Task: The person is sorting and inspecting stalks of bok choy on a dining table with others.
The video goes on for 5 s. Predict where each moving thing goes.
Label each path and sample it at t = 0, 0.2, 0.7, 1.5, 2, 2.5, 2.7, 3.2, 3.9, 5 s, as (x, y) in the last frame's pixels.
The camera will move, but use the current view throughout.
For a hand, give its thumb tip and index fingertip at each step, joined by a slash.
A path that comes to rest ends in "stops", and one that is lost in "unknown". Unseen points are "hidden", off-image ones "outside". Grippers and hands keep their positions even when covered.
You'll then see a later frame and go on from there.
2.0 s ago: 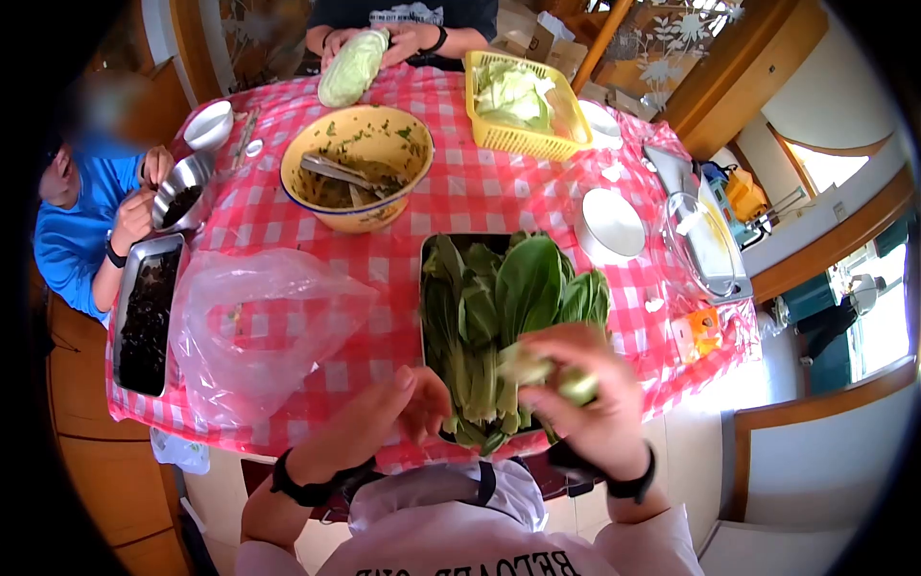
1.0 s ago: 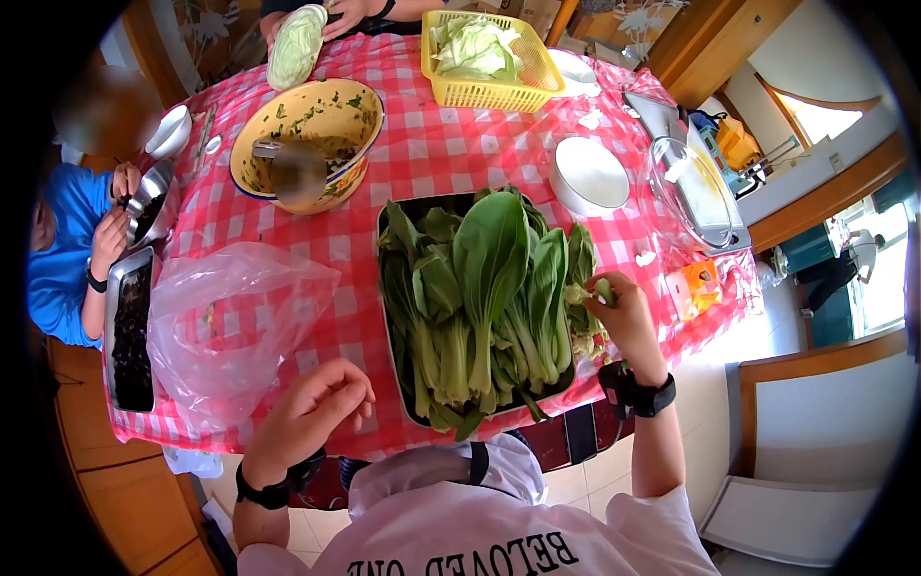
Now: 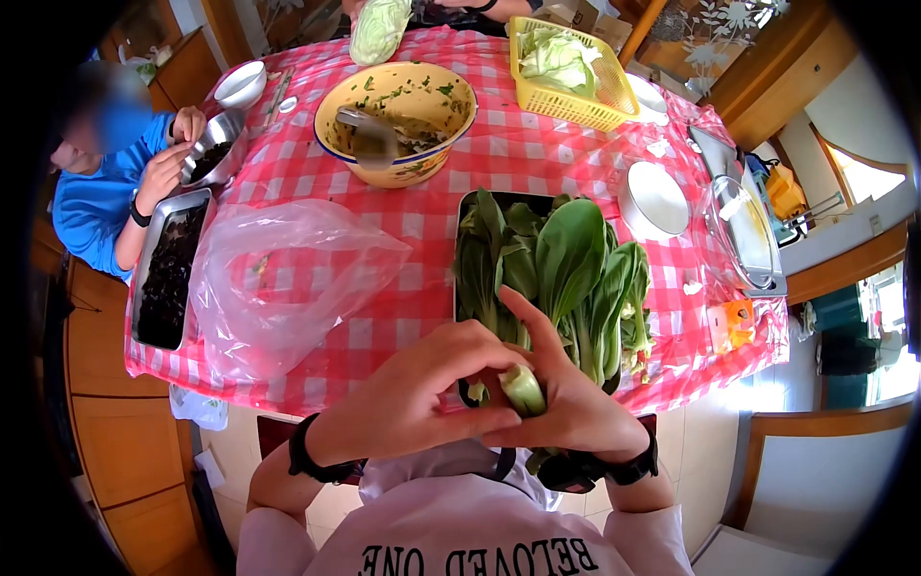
small bok choy head: (524, 392) (512, 377) (486, 352) (453, 339) (418, 332) (423, 346) (424, 342) (434, 333) (477, 357) (620, 357)
long-stemmed bok choy leaf: hidden hidden hidden (582, 293) (656, 298) hidden hidden hidden hidden hidden
oval bok choy leaf: hidden hidden hidden hidden hidden hidden hidden hidden (431, 398) (442, 265)
left hand: (504, 416)/(520, 365) (495, 397)/(497, 359) (481, 337)/(474, 303) (454, 350)/(466, 338) (426, 342)/(438, 332) (428, 337)/(441, 321) (428, 325)/(442, 312) (418, 296)/(444, 287) (454, 346)/(470, 311) (467, 353)/(490, 351)
right hand: (488, 433)/(509, 290) (482, 407)/(507, 290) (491, 349)/(502, 327) (590, 295)/(574, 283) (663, 315)/(628, 306) (634, 348)/(604, 346) (622, 345)/(596, 326) (572, 367)/(553, 343) (476, 355)/(473, 343) (625, 346)/(611, 351)

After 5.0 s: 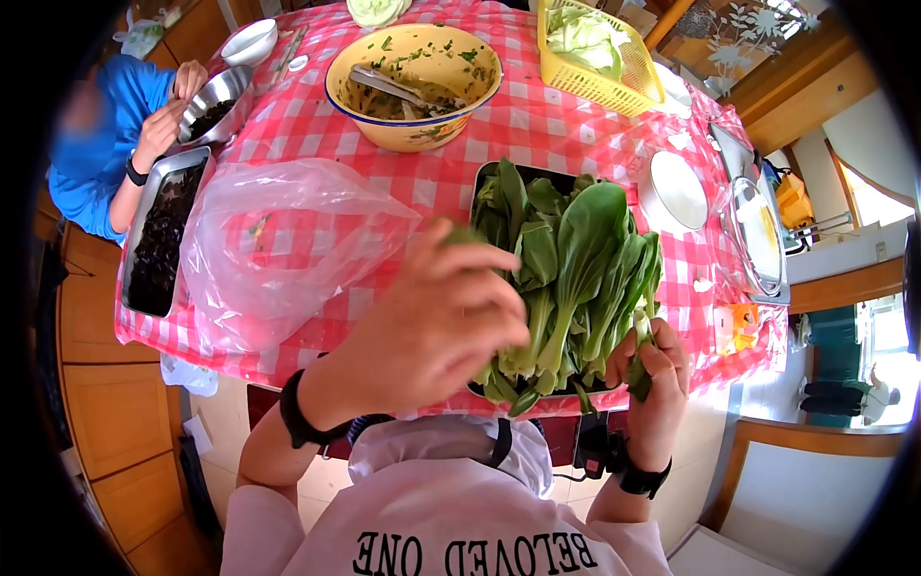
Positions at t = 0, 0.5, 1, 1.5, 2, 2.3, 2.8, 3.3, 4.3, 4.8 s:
small bok choy head: (640, 353) (619, 353) (604, 357) (583, 358) (579, 380) (579, 365) (574, 346) (570, 308) (540, 336) (572, 339)
oval bok choy leaf: (463, 238) (548, 282) (490, 277) (486, 271) (494, 272) stops
small narrow bok choy leaf: hidden hidden hidden hidden hidden hidden (628, 332) (646, 359) (633, 337) (600, 305)
left hand: (483, 338)/(509, 337) (504, 337)/(519, 325) (476, 334)/(481, 324) (476, 323)/(490, 292) (519, 359)/(546, 316) (521, 358)/(542, 332) (541, 357)/(546, 338) (590, 328)/(586, 326) (560, 366)/(556, 324) (568, 371)/(556, 355)
right hand: (647, 342)/(631, 346) (624, 346)/(610, 345) (607, 349)/(595, 347) (593, 340)/(557, 334) (585, 350)/(544, 365) (639, 331)/(569, 339) (578, 352)/(570, 332) (609, 357)/(609, 338) (610, 368)/(636, 323) (612, 349)/(629, 318)

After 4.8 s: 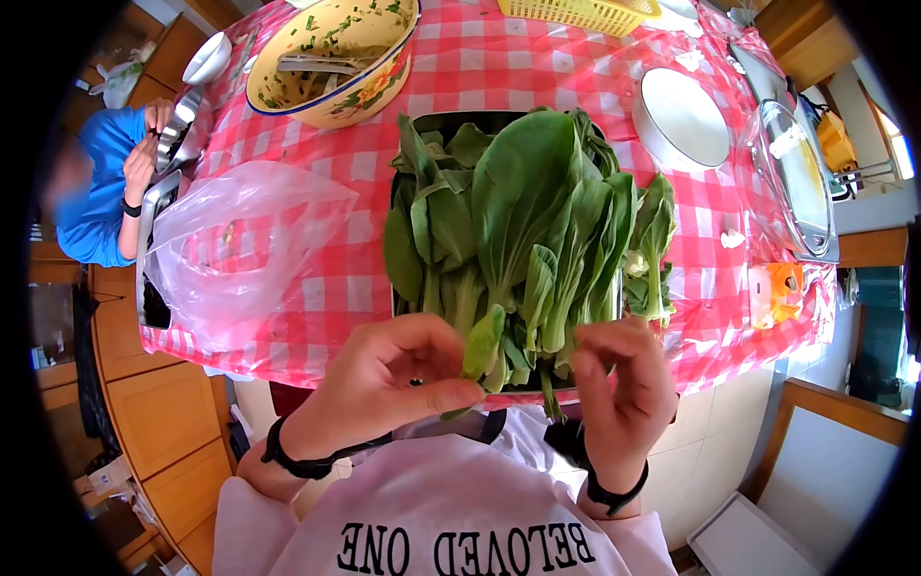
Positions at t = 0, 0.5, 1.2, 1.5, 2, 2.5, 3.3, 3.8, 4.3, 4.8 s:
small bok choy head: (484, 343) (543, 363) (601, 348) (542, 275) (518, 291) stops
pile of bok choy leaves: (507, 238) (507, 238) (507, 238) (507, 238) (506, 238) (505, 247) (512, 256) (509, 247) (511, 241) (504, 230)
left hand: (474, 388)/(462, 364) (488, 413)/(492, 364) (391, 329)/(389, 299) (390, 320)/(395, 299) (416, 269)/(402, 176) (433, 279)/(433, 188) (532, 273)/(532, 186) (528, 197)/(519, 133) (487, 179)/(494, 131) (474, 200)/(494, 166)
right hand: (554, 353)/(578, 310) (508, 385)/(517, 365) (548, 362)/(594, 308) (511, 344)/(536, 285) (534, 353)/(536, 310) (539, 321)/(559, 211) (636, 193)/(622, 138) (558, 155)/(555, 132) (570, 170)/(560, 139) (562, 181)/(546, 136)

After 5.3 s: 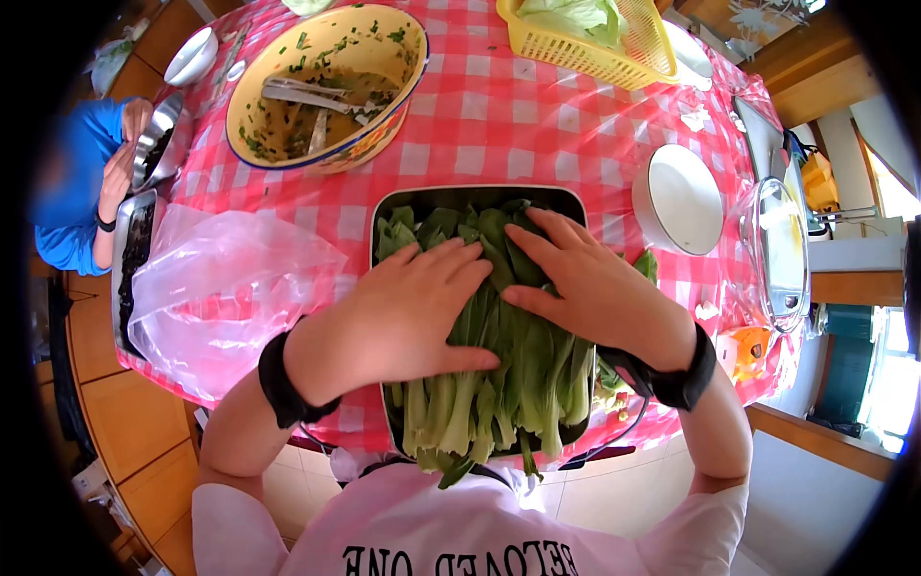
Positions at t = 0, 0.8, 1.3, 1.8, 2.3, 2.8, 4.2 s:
thin bok choy stalk: (528, 458) (528, 458) (515, 458) (546, 472) (552, 462) (581, 453) (583, 441)
left hand: (485, 357)/(479, 257) (403, 434)/(388, 348) (405, 468)/(417, 453) (442, 500)/(449, 480) (489, 490)/(492, 484) (473, 473)/(479, 462) (499, 443)/(493, 438)
right hand: (511, 292)/(520, 225) (522, 437)/(565, 366) (520, 472)/(514, 459) (569, 477)/(566, 465) (523, 495)/(530, 457) (543, 457)/(544, 449) (551, 443)/(555, 437)

